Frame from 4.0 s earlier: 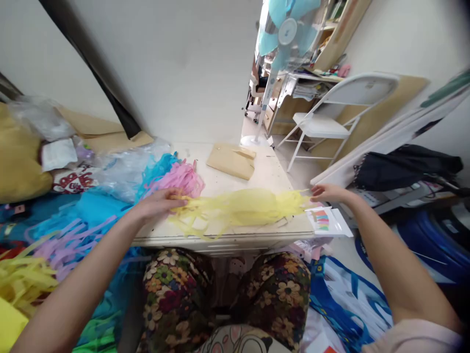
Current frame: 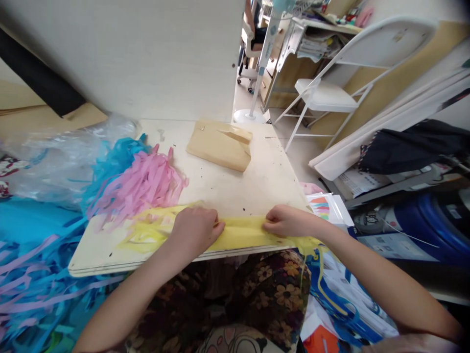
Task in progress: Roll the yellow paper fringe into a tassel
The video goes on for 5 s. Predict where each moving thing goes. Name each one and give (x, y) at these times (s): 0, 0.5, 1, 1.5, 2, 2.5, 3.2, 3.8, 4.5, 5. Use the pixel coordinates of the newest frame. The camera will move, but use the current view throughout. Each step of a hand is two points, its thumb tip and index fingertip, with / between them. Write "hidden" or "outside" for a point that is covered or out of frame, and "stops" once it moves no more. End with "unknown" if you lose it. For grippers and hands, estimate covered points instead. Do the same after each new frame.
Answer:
yellow paper fringe: (239, 231) (238, 231) (238, 233) (240, 233) (249, 235) (237, 235) (240, 224) (246, 225) (243, 231) (240, 225)
left hand: (221, 220)/(212, 226) (222, 216)/(210, 227) (220, 217)/(210, 226) (220, 217)/(208, 227) (233, 226)/(234, 229) (227, 228)/(227, 229) (246, 249)/(252, 237) (262, 284)/(259, 234) (254, 281)/(258, 239) (247, 264)/(242, 233)
right hand: (267, 226)/(281, 229) (259, 221)/(278, 230) (259, 222)/(278, 229) (260, 221)/(273, 234) (273, 232)/(268, 228) (217, 280)/(237, 231) (242, 250)/(250, 220) (247, 241)/(249, 220) (246, 246)/(247, 223) (249, 245)/(249, 223)

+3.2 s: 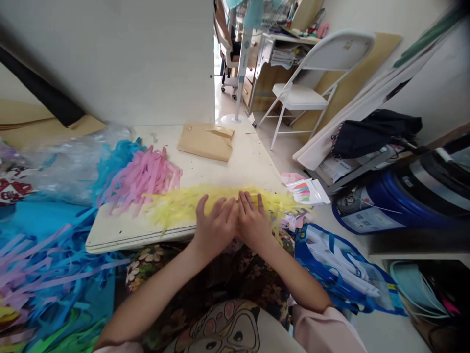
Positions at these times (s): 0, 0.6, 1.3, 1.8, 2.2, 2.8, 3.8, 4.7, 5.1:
yellow paper fringe: (226, 198) (232, 199) (229, 203) (227, 201) (221, 206) (223, 209) (228, 206) (228, 205) (223, 208)
left hand: (231, 211)/(236, 204) (247, 241)/(243, 204) (240, 238)/(241, 207) (234, 228)/(229, 205) (214, 225)/(214, 210) (218, 223)/(218, 221) (212, 201)/(205, 210) (212, 198)/(206, 204) (217, 202)/(218, 205)
right hand: (230, 220)/(236, 197) (234, 213)/(235, 198) (233, 216)/(233, 200) (236, 216)/(235, 199) (230, 225)/(231, 203) (231, 221)/(232, 210) (245, 203)/(254, 209) (244, 201)/(251, 206) (229, 206)/(229, 206)

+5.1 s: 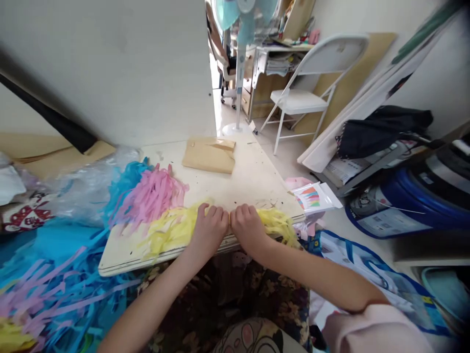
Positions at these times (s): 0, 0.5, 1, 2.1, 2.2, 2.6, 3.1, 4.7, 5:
left hand: (223, 216)/(225, 219) (230, 239)/(227, 217) (258, 244)/(249, 216) (226, 237)/(230, 229) (225, 237)/(230, 231) (219, 232)/(223, 233) (211, 224)/(207, 233) (215, 223)/(217, 223) (216, 237)/(222, 229)
right hand: (236, 219)/(235, 218) (238, 232)/(233, 214) (251, 227)/(245, 211) (252, 225)/(251, 216) (255, 225)/(252, 219) (233, 230)/(235, 234) (245, 221)/(249, 224) unknown

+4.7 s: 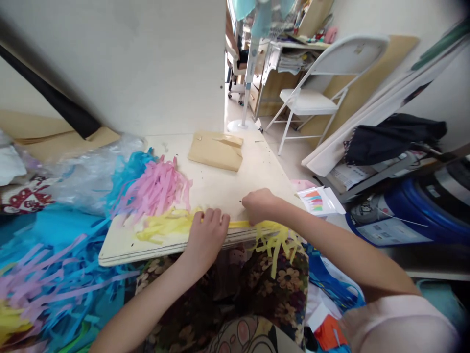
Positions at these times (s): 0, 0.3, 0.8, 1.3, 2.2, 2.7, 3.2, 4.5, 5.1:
yellow paper fringe: (235, 225) (233, 226) (227, 225) (233, 225) (231, 232) (228, 229) (222, 229) (228, 227) (224, 231)
left hand: (219, 222)/(221, 222) (220, 236)/(226, 228) (219, 243)/(225, 227) (219, 245)/(224, 227) (224, 238)/(228, 236) (220, 232)/(218, 237) (212, 229)/(209, 235) (213, 224)/(209, 228) (213, 245)/(220, 230)

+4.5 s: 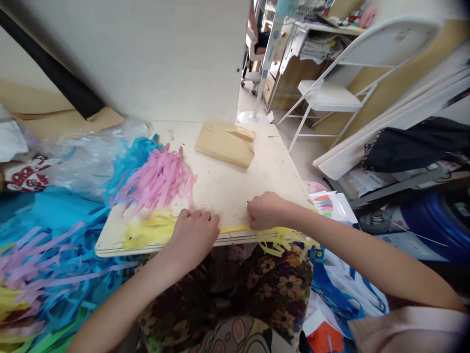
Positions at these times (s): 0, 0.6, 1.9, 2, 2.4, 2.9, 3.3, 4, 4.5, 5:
yellow paper fringe: (233, 229) (228, 234) (235, 241) (235, 243) outside outside outside outside (248, 350) outside
left hand: (216, 225)/(213, 228) (216, 249)/(224, 232) (220, 246)/(224, 242) (219, 250)/(223, 247) outside outside outside (230, 342)/(233, 313) (242, 352)/(245, 335) outside
right hand: (254, 224)/(255, 221) (243, 244)/(240, 226) (250, 243)/(248, 239) (251, 249)/(249, 244) (279, 334)/(277, 340) outside outside (232, 335)/(225, 333) (272, 322)/(265, 326) outside

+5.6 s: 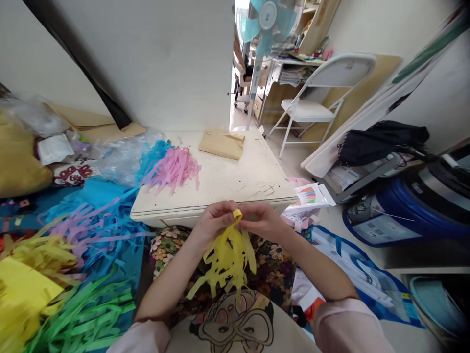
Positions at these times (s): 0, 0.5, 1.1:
yellow paper fringe: (231, 247) (233, 258) (261, 287)
left hand: (236, 215)/(235, 214) (233, 212)/(232, 214) (232, 263)/(229, 264)
right hand: (233, 226)/(235, 225) (229, 221)/(232, 226) (248, 268)/(248, 275)

